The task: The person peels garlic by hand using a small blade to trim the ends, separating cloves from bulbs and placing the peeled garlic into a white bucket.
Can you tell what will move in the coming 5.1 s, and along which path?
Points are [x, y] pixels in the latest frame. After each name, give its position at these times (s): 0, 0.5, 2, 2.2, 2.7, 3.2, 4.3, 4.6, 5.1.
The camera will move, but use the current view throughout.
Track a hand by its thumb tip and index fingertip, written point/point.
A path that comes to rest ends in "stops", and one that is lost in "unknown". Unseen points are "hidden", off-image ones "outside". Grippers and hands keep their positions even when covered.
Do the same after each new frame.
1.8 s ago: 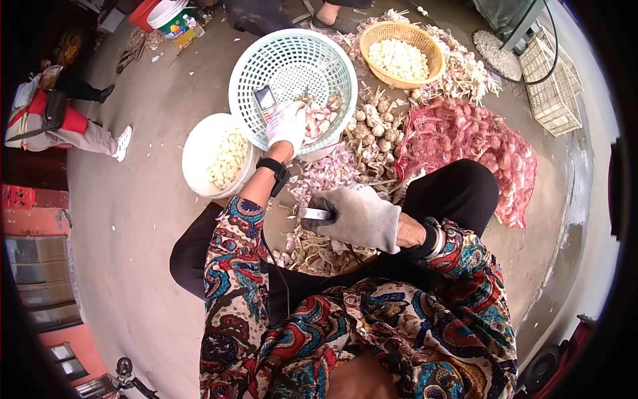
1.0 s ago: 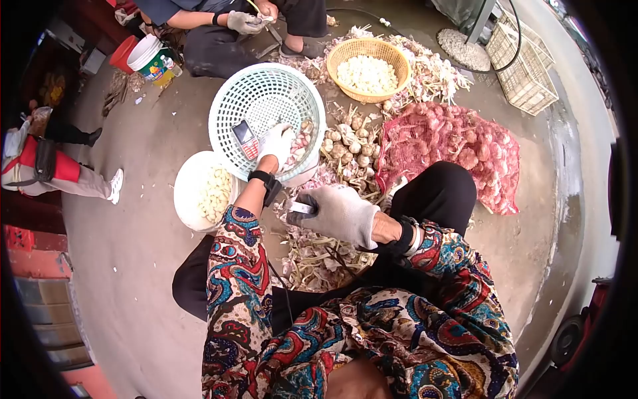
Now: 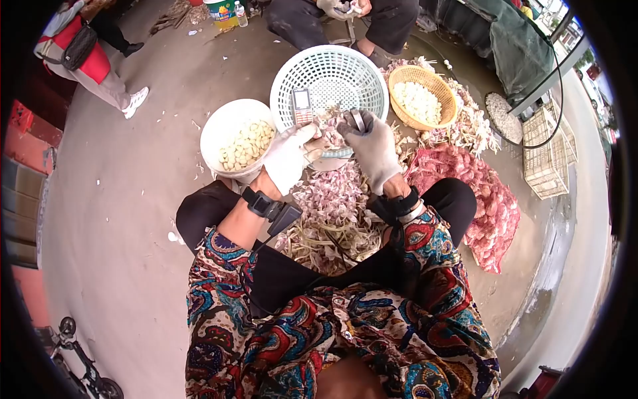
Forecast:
small metal peeling blade: [358, 121] [338, 141] [367, 126] [346, 137] [348, 130] [339, 142] [347, 137] stops
garlic clove: [319, 131] [318, 130] [316, 133] [318, 136] [317, 133] [323, 145] [321, 140] stops
left hand: [312, 144]/[314, 131] [308, 127]/[316, 126] [300, 130]/[318, 136] [314, 134]/[318, 131] [311, 136]/[315, 132] [318, 152]/[319, 134] [317, 146]/[320, 133] stops
right hand: [342, 133]/[352, 121] [334, 149]/[338, 140] [352, 131]/[348, 125] [328, 147]/[330, 132] [333, 140]/[333, 132] [327, 142]/[335, 141] [334, 150]/[334, 146] [334, 144]/[332, 143] [331, 147]/[334, 140]

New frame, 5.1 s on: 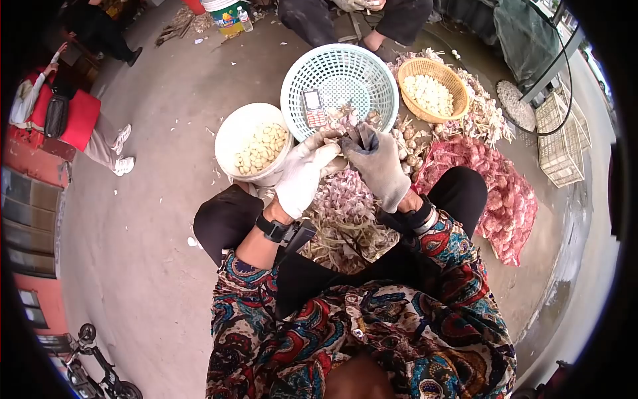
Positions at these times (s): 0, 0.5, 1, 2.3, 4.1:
small metal peeling blade: [357, 138] [354, 148] [363, 141] [357, 159] [342, 207]
garlic clove: [332, 142] [332, 143] [333, 147] [329, 155] hidden
left hand: [332, 147]/[338, 136] [326, 146]/[334, 136] [333, 154]/[336, 138] [330, 161]/[336, 142] [328, 132]/[330, 127]
right hand: [343, 149]/[346, 142] [342, 157]/[347, 143] [353, 143]/[358, 138] [352, 169]/[360, 160] [346, 215]/[350, 207]

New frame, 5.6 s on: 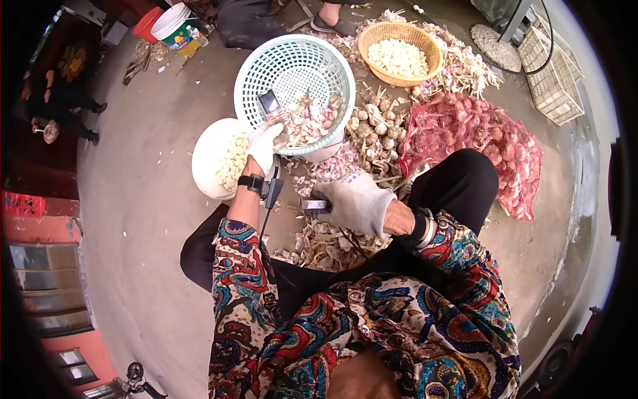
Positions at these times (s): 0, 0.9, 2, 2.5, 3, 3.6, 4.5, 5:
small metal peeling blade: [314, 204] [330, 140] [321, 184] [315, 186] [322, 162] [319, 173] [324, 145] [321, 146]
garlic clove: hidden [288, 118] [307, 189] [304, 188] [290, 164] [304, 177] [302, 151] [302, 151]
left hand: [279, 126]/[280, 120] [284, 121]/[292, 112] [308, 197]/[306, 187] [305, 196]/[305, 186] [288, 172]/[294, 158] [299, 185]/[306, 168] [294, 159]/[301, 142] [291, 157]/[298, 147]
right hand: [319, 212]/[325, 205] [324, 149]/[329, 144] [315, 195]/[317, 193] [316, 192]/[316, 192] [318, 175]/[320, 170] [317, 183]/[319, 182] [320, 156]/[313, 151] [307, 159]/[308, 159]

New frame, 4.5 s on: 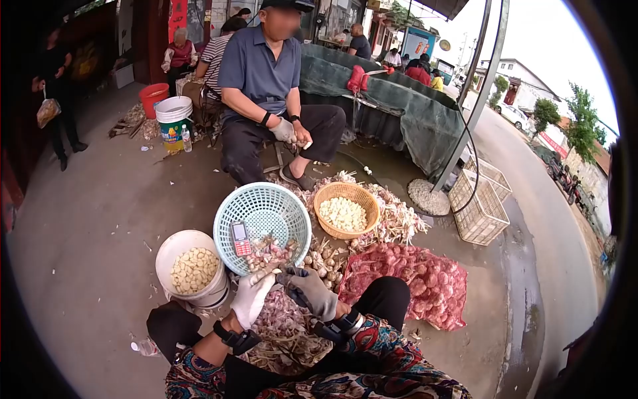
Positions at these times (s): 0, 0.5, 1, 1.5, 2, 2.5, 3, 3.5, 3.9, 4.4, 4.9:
small metal peeling blade: [289, 271] [290, 271] [290, 272] [294, 278] [286, 301] [285, 298] [300, 272] [291, 279] [289, 286] [285, 284] [292, 280]
garlic clove: hidden hidden hidden hidden hidden hidden [263, 248] [274, 279] [269, 277] [270, 281] [276, 281]
left hand: [272, 275]/[276, 266] [268, 274]/[272, 268] [264, 272]/[273, 273] [220, 279]/[226, 268] [272, 262]/[266, 260] [279, 262]/[271, 260] [264, 248]/[266, 242] [273, 284]/[278, 273] [266, 280]/[270, 271] [268, 286]/[275, 276] [272, 285]/[276, 275]
right hand: [286, 278]/[279, 275] [279, 277]/[278, 278] [278, 278]/[278, 279] [285, 285]/[290, 284] [286, 309]/[288, 299] [284, 305]/[289, 300] [293, 275]/[296, 276] [285, 286]/[284, 287] [285, 292]/[285, 295] [283, 290]/[283, 287] [287, 291]/[287, 292]

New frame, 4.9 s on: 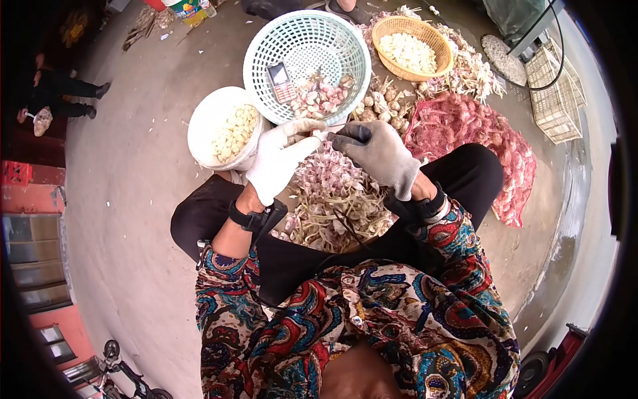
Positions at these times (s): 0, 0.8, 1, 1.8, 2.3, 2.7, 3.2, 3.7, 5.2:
small metal peeling blade: [345, 132] [338, 138] [339, 143] [350, 128] [334, 141] [337, 141] [365, 114] [342, 129] [344, 150]
garlic clove: [321, 135] [320, 134] [320, 142] [300, 130] [303, 129] [309, 134] [305, 139] [321, 163] hidden
left hand: [316, 141]/[321, 125] [310, 130]/[318, 123] [308, 136]/[319, 134] [287, 122]/[306, 122] [290, 121]/[303, 122] [298, 128]/[305, 126] [289, 134]/[303, 127] [312, 152]/[325, 136] [325, 79]/[326, 76]
right hand: [338, 149]/[339, 149] [327, 148]/[329, 146] [330, 154]/[334, 148] [335, 140]/[342, 141] [326, 149]/[331, 139] [328, 149]/[334, 141] [352, 120]/[353, 121] [330, 143]/[333, 139] [344, 164]/[350, 149]

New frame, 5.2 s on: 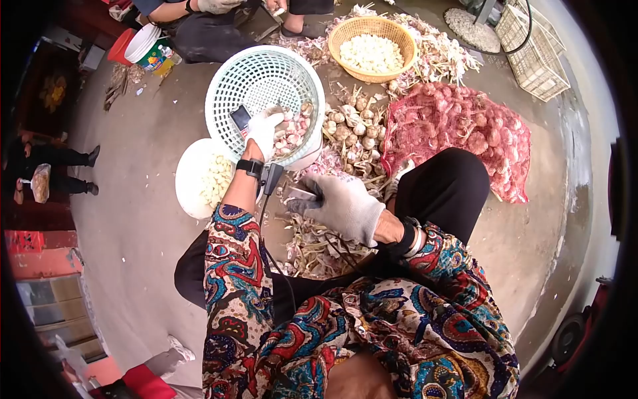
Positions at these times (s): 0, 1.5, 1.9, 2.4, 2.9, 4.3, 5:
small metal peeling blade: [302, 195] [282, 188] [287, 195] [293, 194] [298, 197] [300, 191] [299, 179]
garlic clove: hidden [259, 189] [265, 193] [271, 197] [282, 193] [278, 193] [286, 201]
left hand: [281, 116]/[284, 110] [247, 191]/[255, 188] [255, 195]/[260, 189] [264, 198]/[273, 188] [274, 194]/[279, 184] [265, 193]/[274, 186] [277, 200]/[284, 190]
right hand: [303, 210]/[310, 190] [283, 198]/[281, 183] [289, 205]/[285, 191] [292, 209]/[290, 198] [296, 205]/[299, 195] [298, 201]/[300, 191] [291, 188]/[299, 188]

